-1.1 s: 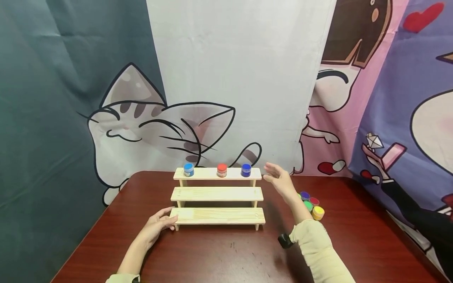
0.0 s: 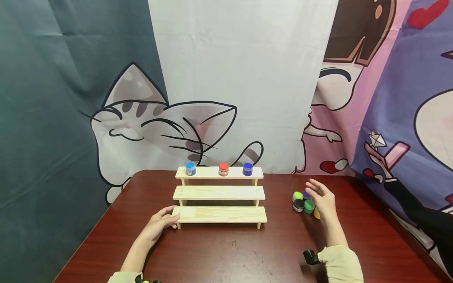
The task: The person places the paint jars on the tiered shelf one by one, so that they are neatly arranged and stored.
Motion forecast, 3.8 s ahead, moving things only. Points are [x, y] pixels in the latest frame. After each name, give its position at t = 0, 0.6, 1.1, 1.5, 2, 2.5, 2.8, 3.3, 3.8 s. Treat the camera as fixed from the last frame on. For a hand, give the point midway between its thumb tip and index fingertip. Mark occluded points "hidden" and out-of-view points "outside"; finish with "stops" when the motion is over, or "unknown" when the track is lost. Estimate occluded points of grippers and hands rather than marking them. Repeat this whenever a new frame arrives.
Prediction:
yellow paint jar: [316, 214] [316, 214] [316, 214] [319, 212] [319, 212] [321, 212] [322, 211] [324, 209] [323, 203]
right hand: [308, 184] [321, 190] [321, 200] [317, 206] [317, 212] [318, 212] [319, 211] [321, 209] [320, 201]

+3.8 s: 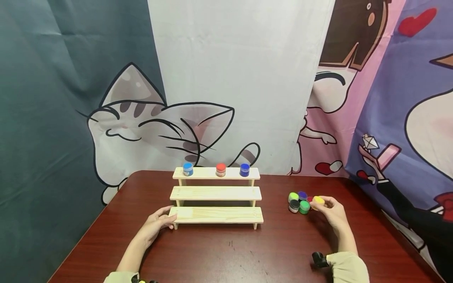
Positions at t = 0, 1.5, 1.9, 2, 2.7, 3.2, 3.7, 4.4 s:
yellow paint jar: [318, 203] [283, 191] [274, 189] [271, 190] [245, 189] [228, 184] [212, 184] [194, 188]
right hand: [315, 202] [281, 190] [272, 188] [269, 188] [241, 188] [224, 184] [208, 183] [188, 188]

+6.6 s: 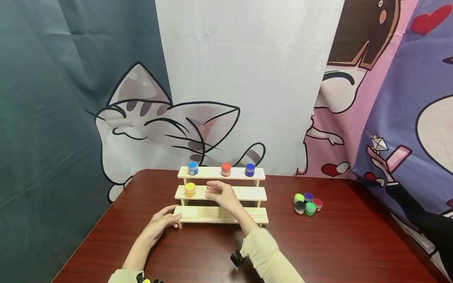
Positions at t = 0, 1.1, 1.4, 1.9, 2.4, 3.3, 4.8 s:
right hand: [204, 190] [249, 192] [261, 190] [279, 185] [297, 189] [322, 198] [317, 207]

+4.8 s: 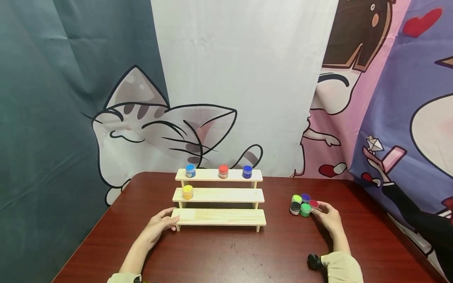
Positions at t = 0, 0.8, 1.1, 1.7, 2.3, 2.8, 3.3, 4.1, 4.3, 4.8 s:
dark red paint jar: [314, 206] [320, 198] [320, 194] [309, 189] [288, 187] [267, 191] [254, 190] [228, 191] [227, 191] [223, 191]
right hand: [315, 208] [321, 199] [321, 195] [311, 190] [289, 187] [267, 192] [254, 191] [227, 192] [226, 192] [223, 192]

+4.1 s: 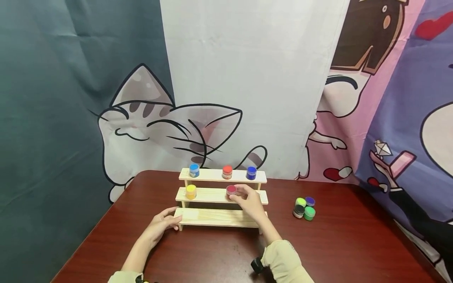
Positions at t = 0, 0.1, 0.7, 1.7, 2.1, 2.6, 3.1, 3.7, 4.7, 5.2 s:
right hand: [231, 193] [230, 192] [227, 193] [226, 192] [234, 189] [249, 188] [261, 190] [280, 188] [316, 198] [311, 208]

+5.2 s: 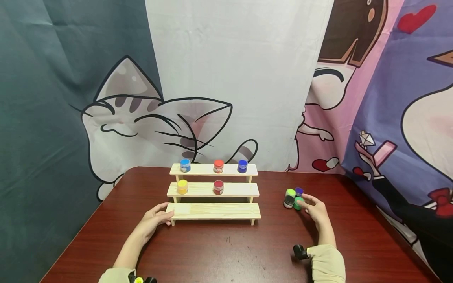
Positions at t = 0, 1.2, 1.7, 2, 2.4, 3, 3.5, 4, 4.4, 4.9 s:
green paint jar: [299, 203] [303, 200] [303, 193] [298, 188] [287, 184] [263, 183] [251, 186] [246, 187] stops
right hand: [300, 199] [303, 199] [303, 191] [297, 187] [287, 182] [263, 182] [250, 185] [245, 188] stops

